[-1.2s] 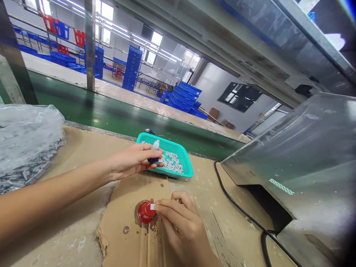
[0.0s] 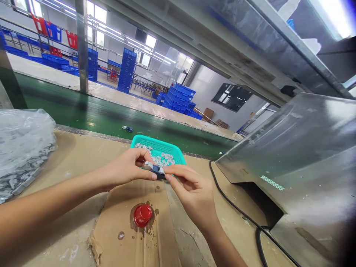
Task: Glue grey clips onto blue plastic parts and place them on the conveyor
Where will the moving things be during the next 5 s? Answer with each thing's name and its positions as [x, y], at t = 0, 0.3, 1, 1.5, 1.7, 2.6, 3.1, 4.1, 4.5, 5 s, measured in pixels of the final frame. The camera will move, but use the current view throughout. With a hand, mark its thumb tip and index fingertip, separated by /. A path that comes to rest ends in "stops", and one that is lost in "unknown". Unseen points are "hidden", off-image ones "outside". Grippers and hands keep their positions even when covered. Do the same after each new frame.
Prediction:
blue plastic part with grey tip: [155, 170] [151, 156] [114, 116] [110, 124] [106, 122] [112, 123] stops
blue plastic part with grey tip: [127, 128] [127, 128] [127, 128] [127, 128] [127, 128] [148, 175] [142, 172] [144, 179] [147, 189] [147, 183]
small grey clip: [162, 170] [155, 160] hidden hidden hidden hidden hidden hidden hidden hidden
small grey clip: hidden hidden hidden hidden hidden [153, 188] [152, 207] [155, 199] [154, 186] [150, 182]
left hand: [159, 178]/[153, 168] [159, 157]/[157, 155] [116, 119]/[118, 112] [112, 127]/[111, 123] [107, 123]/[107, 122] [159, 192]/[150, 170] [148, 178]/[147, 167] [148, 186]/[149, 180] [151, 196]/[152, 190] [155, 192]/[155, 185]
right hand: [168, 175]/[163, 173] [160, 174]/[156, 161] [163, 167]/[157, 159] [166, 167]/[160, 165] [166, 166]/[161, 167] [163, 191]/[154, 196] [159, 208]/[154, 213] [163, 201]/[157, 205] [161, 189]/[156, 188] [159, 193]/[151, 186]

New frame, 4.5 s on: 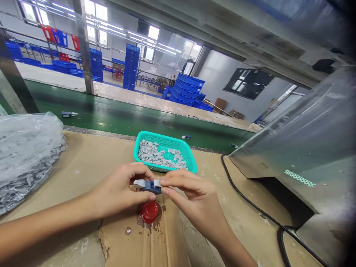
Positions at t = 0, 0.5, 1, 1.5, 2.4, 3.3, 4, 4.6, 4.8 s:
blue plastic part with grey tip: [149, 186] [148, 180] [147, 181] [140, 168] [107, 128] stops
blue plastic part with grey tip: [186, 137] [186, 137] [186, 137] [186, 137] [186, 137] [131, 140] [139, 156] [136, 166] [136, 168]
small grey clip: [157, 183] [153, 179] [151, 180] [144, 165] hidden hidden hidden hidden hidden
small grey clip: hidden hidden hidden hidden [174, 151] [181, 143] [155, 206] stops
left hand: [155, 194]/[156, 187] [159, 189]/[159, 181] [154, 179]/[159, 183] [142, 169]/[146, 163] [151, 129]/[153, 122] [129, 143]/[132, 135] [141, 159]/[145, 153] [146, 172]/[144, 175] [144, 173]/[146, 173]
right hand: [164, 186]/[159, 185] [163, 190]/[153, 183] [160, 185]/[162, 161] [167, 157]/[163, 146] [176, 152]/[171, 150] [180, 146]/[180, 142] [160, 206]/[152, 211] [161, 206]/[152, 214] [160, 208]/[152, 217]

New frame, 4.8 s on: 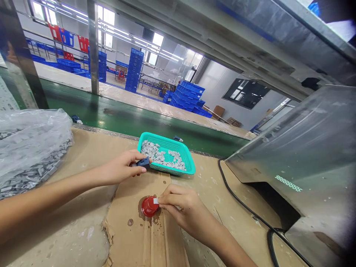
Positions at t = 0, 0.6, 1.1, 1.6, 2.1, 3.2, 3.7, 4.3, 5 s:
blue plastic part with grey tip: [143, 163] [150, 176] [148, 175] [154, 168] [128, 125] [121, 115] stops
blue plastic part with grey tip: [178, 139] [178, 139] [178, 139] [178, 139] [178, 139] [153, 135] [156, 143] [147, 154] [155, 163]
small grey clip: [156, 201] [158, 173] [155, 176] [157, 167] [129, 129] hidden hidden hidden hidden
small grey clip: hidden hidden hidden hidden hidden [162, 145] [168, 156] [160, 198] [157, 200]
left hand: [149, 169]/[149, 170] [152, 181]/[155, 178] [153, 181]/[153, 180] [157, 167]/[158, 167] [130, 126]/[129, 121] [159, 142]/[156, 141] [169, 157]/[163, 159] [141, 166]/[145, 158] [159, 167]/[156, 167]
right hand: [162, 201]/[154, 210] [164, 176]/[160, 178] [161, 178]/[154, 180] [166, 176]/[156, 171] [175, 158]/[169, 155] [166, 147]/[163, 143] [171, 160]/[170, 161] [166, 196]/[161, 201] [166, 196]/[156, 205]

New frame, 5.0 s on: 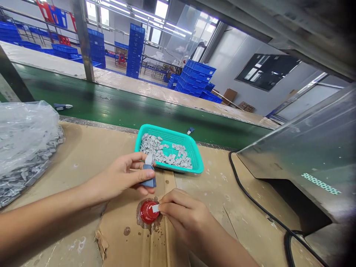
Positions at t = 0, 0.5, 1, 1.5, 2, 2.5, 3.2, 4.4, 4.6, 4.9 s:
blue plastic part with grey tip: [149, 173] [153, 185] [153, 192] [152, 169] [128, 127] [119, 119] [105, 108] stops
blue plastic part with grey tip: [190, 131] [190, 131] [190, 131] [190, 131] [190, 131] [190, 131] [150, 132] [147, 180] stops
small grey clip: [156, 208] [171, 187] [162, 188] [156, 178] hidden hidden hidden hidden hidden hidden
small grey clip: hidden hidden hidden hidden hidden hidden [164, 146] [157, 202] [157, 209] [154, 211]
left hand: [157, 173]/[155, 171] [157, 194]/[147, 181] [160, 201]/[145, 184] [158, 172]/[158, 162] [129, 123]/[133, 132] [134, 116]/[133, 106] [149, 134]/[151, 131] [151, 182]/[156, 183] [152, 184]/[155, 184] [150, 188]/[156, 176]
right hand: [167, 205]/[155, 215] [177, 190]/[175, 190] [171, 192]/[163, 195] [167, 199]/[152, 184] [167, 154]/[163, 155] [173, 148]/[164, 150] [165, 146]/[164, 140] [167, 206]/[159, 207] [168, 215]/[157, 213] [167, 215]/[153, 214]

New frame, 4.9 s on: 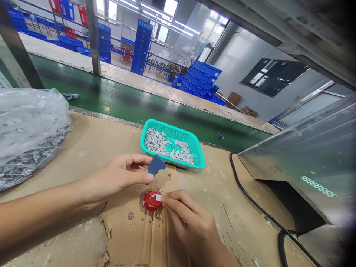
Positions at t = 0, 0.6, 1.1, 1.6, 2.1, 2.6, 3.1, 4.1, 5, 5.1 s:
blue plastic part with grey tip: [156, 166] [156, 167] [154, 169] [155, 184] [153, 183] [137, 133] [134, 98] [121, 105] stops
blue plastic part with grey tip: [220, 136] [220, 136] [220, 136] [220, 136] [220, 136] [220, 136] [220, 136] [206, 94] [144, 162] [143, 163]
small grey clip: [159, 198] [158, 200] [159, 201] [171, 184] [160, 185] [135, 141] hidden hidden hidden hidden
left hand: [158, 175]/[164, 165] [157, 170]/[156, 166] [156, 172]/[159, 166] [161, 188]/[165, 184] [161, 192]/[156, 188] [139, 132]/[148, 137] [131, 105]/[131, 103] [172, 113]/[172, 110] [170, 176]/[162, 180] [168, 178]/[160, 181]
right hand: [172, 203]/[158, 201] [170, 209]/[156, 204] [171, 217]/[157, 202] [181, 190]/[173, 187] [171, 196]/[160, 189] [168, 172]/[162, 153] [183, 152]/[174, 152] [186, 153]/[174, 151] [172, 176]/[167, 176] [177, 182]/[166, 181]

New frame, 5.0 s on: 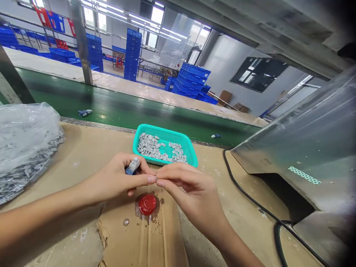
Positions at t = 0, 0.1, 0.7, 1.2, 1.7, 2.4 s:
blue plastic part with grey tip: [132, 167] [132, 168] [135, 174] [128, 166] [130, 156] [146, 176]
small grey clip: [156, 179] [155, 180] [155, 187] [151, 202] [151, 203] [162, 177]
left hand: [158, 178]/[151, 183] [156, 180]/[149, 184] [158, 182]/[149, 191] [142, 158]/[144, 155] [135, 167]/[144, 149] [151, 185]/[145, 174]
right hand: [160, 178]/[155, 179] [164, 183]/[152, 184] [164, 194]/[154, 194] [160, 205]/[154, 210] [158, 208]/[151, 215] [167, 179]/[164, 176]

